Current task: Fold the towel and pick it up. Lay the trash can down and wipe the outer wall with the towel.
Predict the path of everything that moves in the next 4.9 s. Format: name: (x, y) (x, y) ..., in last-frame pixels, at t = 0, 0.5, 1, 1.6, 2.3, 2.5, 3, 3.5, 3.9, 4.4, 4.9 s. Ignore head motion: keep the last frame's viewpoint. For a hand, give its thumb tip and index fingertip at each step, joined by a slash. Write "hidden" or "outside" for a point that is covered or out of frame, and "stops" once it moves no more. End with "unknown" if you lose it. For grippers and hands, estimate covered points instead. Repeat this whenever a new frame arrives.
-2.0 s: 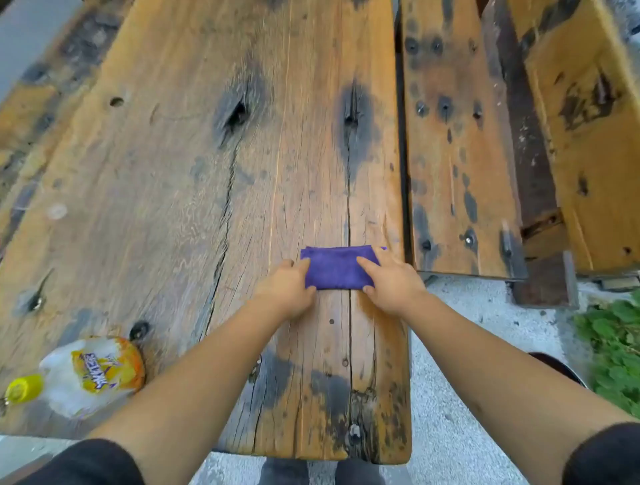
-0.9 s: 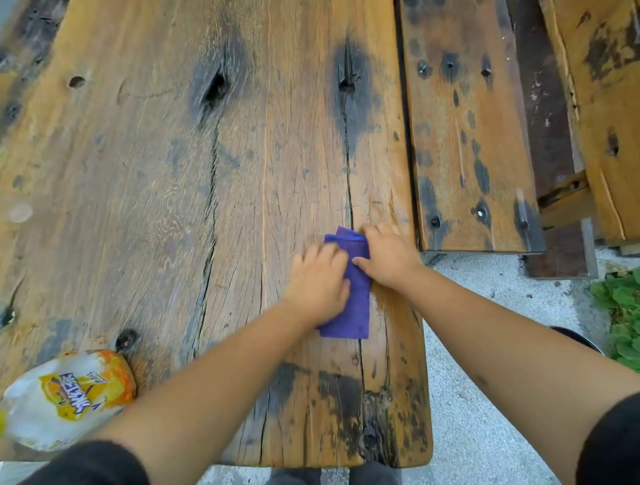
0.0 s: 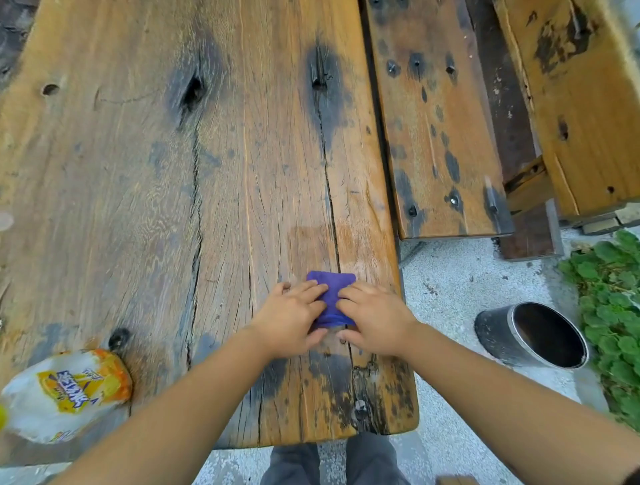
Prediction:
purple towel: (331, 297) (335, 311) (491, 368) outside (608, 416) (585, 398) (579, 407) (580, 365) (547, 327) (534, 343) (533, 355)
black trash can with silver rim: (532, 336) (532, 336) (532, 336) (532, 336) (532, 336) (532, 336) (550, 336) (531, 338) (523, 333) (523, 333) (530, 334)
left hand: (324, 329)/(322, 310) (322, 314)/(315, 296) (482, 364)/(485, 345) outside (599, 406)/(610, 397) (581, 376)/(583, 371) (540, 347)/(539, 343) (535, 324)/(539, 328) (529, 327)/(534, 329) (523, 323)/(529, 314) (526, 330)/(546, 310)
right hand: (339, 333)/(341, 309) (341, 316)/(353, 303) (495, 374)/(499, 356) outside (607, 420)/(617, 418) (588, 401)/(595, 399) (578, 407)/(589, 409) (579, 364)/(592, 364) (541, 320)/(557, 327) (530, 339)/(539, 339) (528, 353)/(541, 353)

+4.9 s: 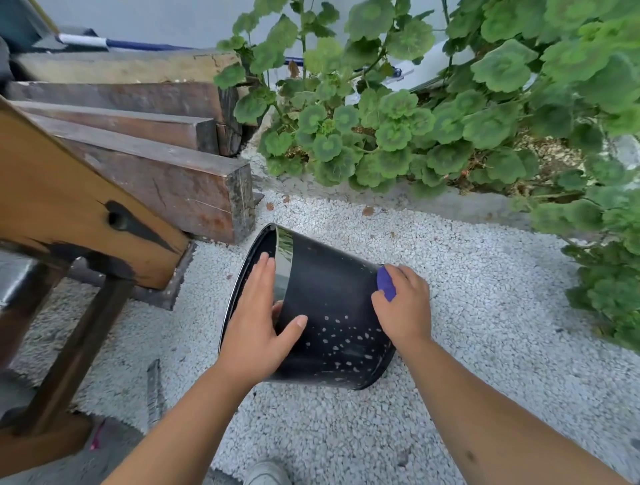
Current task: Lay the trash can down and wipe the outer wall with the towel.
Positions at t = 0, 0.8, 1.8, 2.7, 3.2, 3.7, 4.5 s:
purple towel: (386, 282) (361, 265) (370, 288) (362, 261) (301, 268) (355, 261) (368, 266)
left hand: (303, 314)/(270, 254) (298, 310)/(267, 255) (293, 289)/(275, 243) (290, 285)/(273, 240) (284, 281)/(267, 244) (285, 278)/(265, 238) (279, 272)/(264, 238)
right hand: (380, 292)/(388, 267) (354, 273)/(359, 252) (358, 299)/(364, 275) (359, 271)/(360, 253) (292, 281)/(297, 256) (347, 267)/(354, 242) (358, 275)/(367, 255)

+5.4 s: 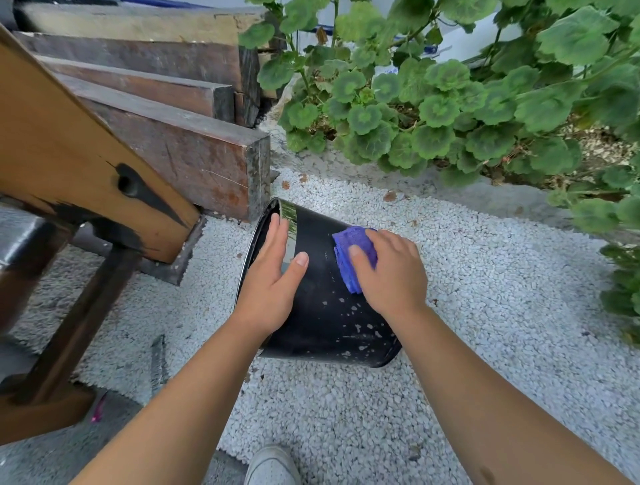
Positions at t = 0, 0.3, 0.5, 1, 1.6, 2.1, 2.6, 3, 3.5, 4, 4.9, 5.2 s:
purple towel: (353, 255) (370, 249) (351, 233) (381, 270) (373, 263) (340, 262) (392, 286) (389, 261) (328, 249) (379, 266) (405, 253) (383, 239)
black trash can with silver rim: (318, 286) (323, 285) (325, 286) (327, 287) (330, 286) (338, 284) (333, 284) (331, 291) (329, 301) (329, 294) (341, 290) (345, 289)
left hand: (305, 252)/(286, 216) (303, 252)/(284, 215) (304, 250)/(286, 215) (300, 253)/(283, 217) (317, 278)/(292, 225) (324, 265)/(300, 221) (309, 304)/(293, 247) (307, 283)/(275, 230) (307, 272)/(284, 228) (309, 269)/(281, 225) (333, 269)/(299, 217) (335, 259)/(309, 219)
right hand: (356, 248)/(366, 233) (369, 252)/(387, 222) (351, 231)/(370, 196) (375, 273)/(385, 255) (375, 262)/(381, 237) (336, 279)/(340, 252) (383, 296)/(394, 270) (388, 263)/(392, 238) (329, 255)/(336, 213) (375, 271)/(388, 251) (394, 255)/(395, 241) (380, 237)/(381, 214)

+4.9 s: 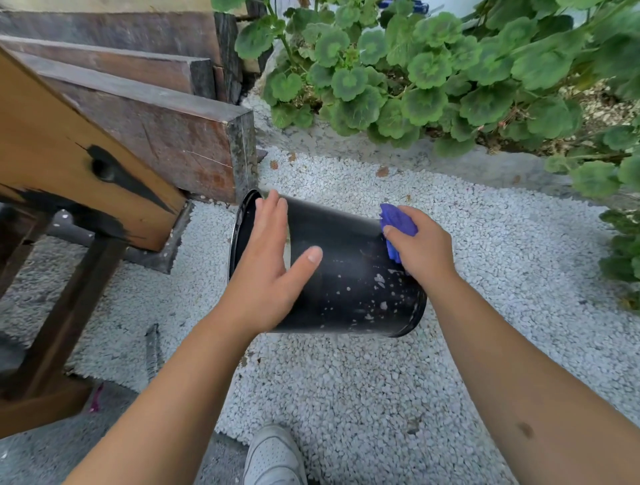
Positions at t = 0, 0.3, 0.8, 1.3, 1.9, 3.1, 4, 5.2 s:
purple towel: (397, 227) (372, 213) (383, 243) (405, 249) (392, 209) (385, 219) (390, 227) (298, 217)
left hand: (318, 244)/(281, 192) (320, 234)/(293, 194) (299, 231)/(281, 197) (326, 302)/(288, 226) (300, 250)/(274, 192) (285, 214)/(276, 187) (277, 219)/(268, 189) (284, 205)/(281, 202)
right hand: (386, 229)/(386, 215) (369, 210)/(370, 186) (373, 247)/(392, 225) (397, 250)/(414, 234) (388, 206)/(387, 206) (378, 225)/(389, 197) (376, 231)/(390, 209) (293, 231)/(302, 190)

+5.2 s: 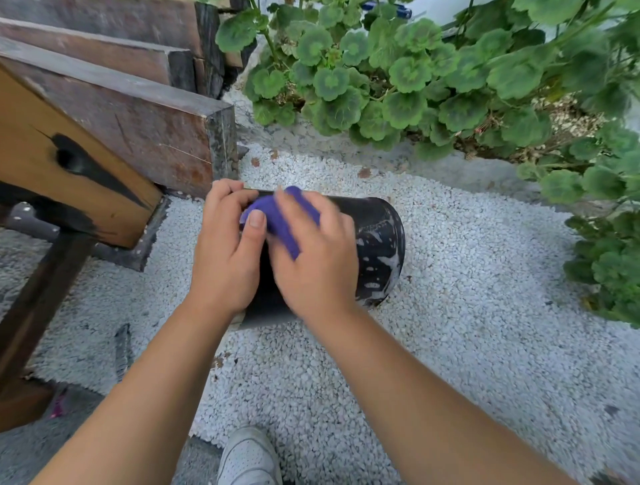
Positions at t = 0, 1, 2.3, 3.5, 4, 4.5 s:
purple towel: (277, 216) (366, 216) (375, 250) (317, 234) (329, 243) (335, 234)
black trash can with silver rim: (310, 255) (290, 256) (301, 246) (285, 279) (282, 280) (288, 276)
left hand: (262, 204)/(260, 200) (261, 254)/(222, 200) (274, 250)/(231, 193) (265, 236)/(240, 197) (256, 235)/(232, 197) (265, 231)/(250, 195)
right hand: (272, 230)/(281, 189) (355, 219)/(373, 192) (363, 254)/(382, 226) (313, 237)/(324, 208) (342, 231)/(341, 208) (328, 247)/(330, 212)

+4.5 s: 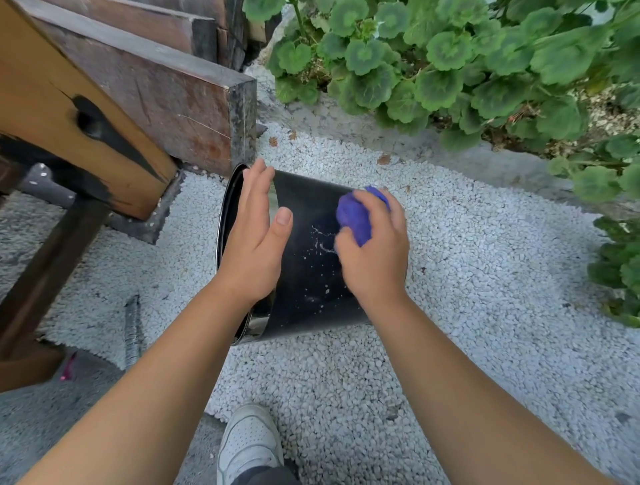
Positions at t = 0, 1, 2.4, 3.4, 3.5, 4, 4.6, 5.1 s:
purple towel: (356, 215) (349, 218) (359, 252) (398, 248) (400, 246) (335, 238) (392, 230) (337, 231)
black trash can with silver rim: (307, 254) (307, 257) (305, 255) (310, 244) (313, 243) (312, 240) (316, 246) (303, 248)
left hand: (289, 204)/(272, 168) (282, 199)/(266, 169) (270, 194)/(261, 166) (317, 259)/(300, 192) (318, 246)/(299, 188) (312, 231)/(295, 186) stops
right hand: (348, 228)/(353, 192) (339, 229)/(346, 188) (346, 272)/(344, 248) (395, 249)/(390, 231) (397, 248)/(393, 230) (320, 258)/(319, 236) (381, 243)/(380, 225) (344, 224)/(349, 194)

